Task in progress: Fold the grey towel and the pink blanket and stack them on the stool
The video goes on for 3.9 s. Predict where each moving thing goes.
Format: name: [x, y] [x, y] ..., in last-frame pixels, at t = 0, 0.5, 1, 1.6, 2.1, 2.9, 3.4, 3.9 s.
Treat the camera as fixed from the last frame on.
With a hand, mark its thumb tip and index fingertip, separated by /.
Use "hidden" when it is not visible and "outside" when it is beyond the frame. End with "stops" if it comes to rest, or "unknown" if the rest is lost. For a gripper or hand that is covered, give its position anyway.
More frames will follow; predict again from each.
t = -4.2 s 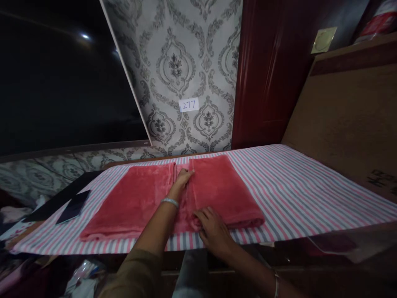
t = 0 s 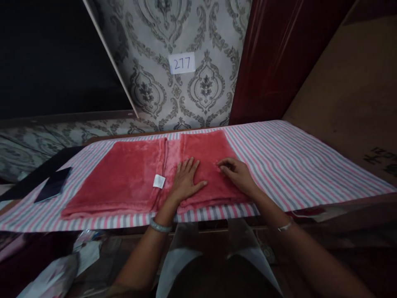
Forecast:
right hand: [221, 167]/[219, 166] [218, 168]/[215, 167] [221, 165]/[218, 166] [221, 167]/[219, 168] [213, 193]/[209, 192] [236, 230]/[236, 235] [247, 190]/[243, 189] [240, 178]/[233, 177]

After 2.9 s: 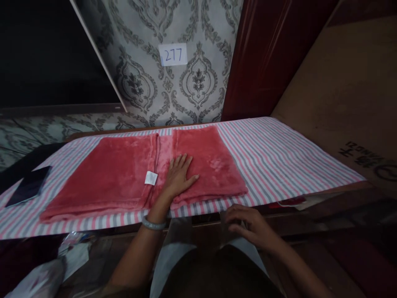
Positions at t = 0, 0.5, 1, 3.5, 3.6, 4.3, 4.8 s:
pink fleece blanket: [163, 170] [162, 171] [161, 171] [170, 174] [171, 174] [162, 174] [163, 171]
left hand: [198, 175]/[192, 158] [197, 175]/[191, 157] [196, 175]/[190, 158] [173, 134]/[167, 132] [173, 135]/[168, 132] [177, 156]/[166, 146] [179, 179]/[172, 178]
right hand: [228, 223]/[227, 227] [239, 184]/[234, 183] [231, 173]/[225, 172] [201, 133]/[202, 127] [200, 133]/[202, 127] [200, 139]/[203, 134] [203, 146]/[203, 139]

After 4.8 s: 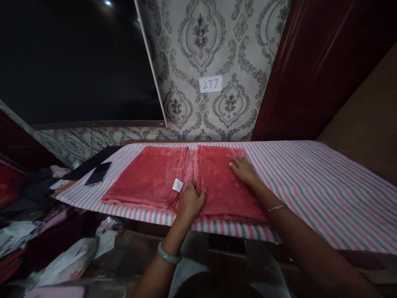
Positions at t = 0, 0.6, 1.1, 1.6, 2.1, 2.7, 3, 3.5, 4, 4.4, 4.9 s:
left hand: [203, 191]/[197, 188] [198, 190]/[194, 191] [194, 185]/[192, 186] [211, 182]/[207, 170] [210, 183]/[202, 171] [220, 167]/[212, 159] [216, 166]/[207, 160] [213, 156]/[207, 150] [213, 157]/[206, 153] [217, 181]/[208, 168] [199, 172]/[197, 162]
right hand: [230, 162]/[231, 156] [229, 168]/[231, 160] [221, 180]/[222, 168] [221, 188]/[220, 174] [229, 173]/[231, 163] [229, 176]/[229, 166] [229, 176]/[229, 166] [229, 161]/[230, 153] [229, 161]/[231, 155] [230, 161]/[232, 155] [221, 171]/[221, 164]

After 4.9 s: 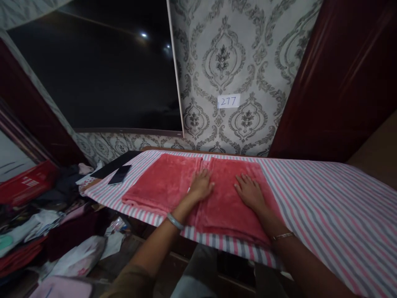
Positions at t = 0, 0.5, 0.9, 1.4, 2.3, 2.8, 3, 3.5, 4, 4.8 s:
left hand: [213, 183]/[212, 172] [202, 165]/[199, 159] [205, 171]/[202, 162] [203, 170]/[204, 165] [193, 181]/[199, 177] [192, 203]/[192, 184] [187, 192]/[189, 182] [188, 196]/[189, 199] [198, 213]/[192, 194] [188, 197]/[190, 198]

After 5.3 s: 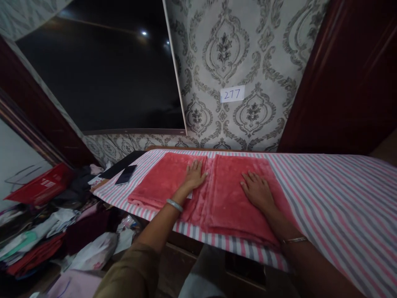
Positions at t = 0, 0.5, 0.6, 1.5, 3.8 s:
pink fleece blanket: [206, 189] [205, 188] [206, 187] [205, 190] [222, 189]
left hand: [207, 174]/[202, 164] [207, 177]/[204, 168] [207, 178]/[204, 168] [202, 174]/[201, 167] [224, 145]/[223, 138]
right hand: [243, 182]/[243, 174] [243, 181]/[242, 173] [243, 181]/[242, 173] [243, 182]/[243, 175] [231, 177]/[208, 174]

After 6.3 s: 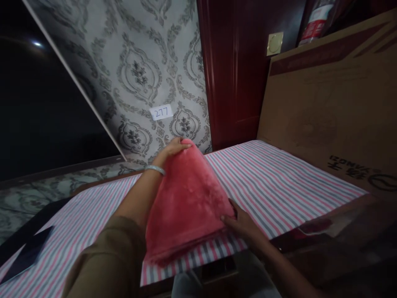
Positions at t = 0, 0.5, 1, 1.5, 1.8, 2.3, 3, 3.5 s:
pink fleece blanket: [187, 203] [173, 191] [176, 153] [193, 203] [190, 206] [193, 202] [191, 205] [189, 204]
left hand: [190, 146]/[186, 145] [113, 136]/[116, 135] [121, 163]/[117, 156] [144, 249]/[152, 237] [159, 227]/[157, 202] [185, 208]/[177, 191] [181, 206]/[172, 189] [177, 206]/[172, 193]
right hand: [221, 216]/[223, 200] [240, 171]/[232, 154] [231, 142]/[221, 123] [247, 231]/[235, 218] [222, 213]/[217, 189] [201, 198]/[202, 183] [190, 192]/[186, 181] [190, 186]/[190, 176]

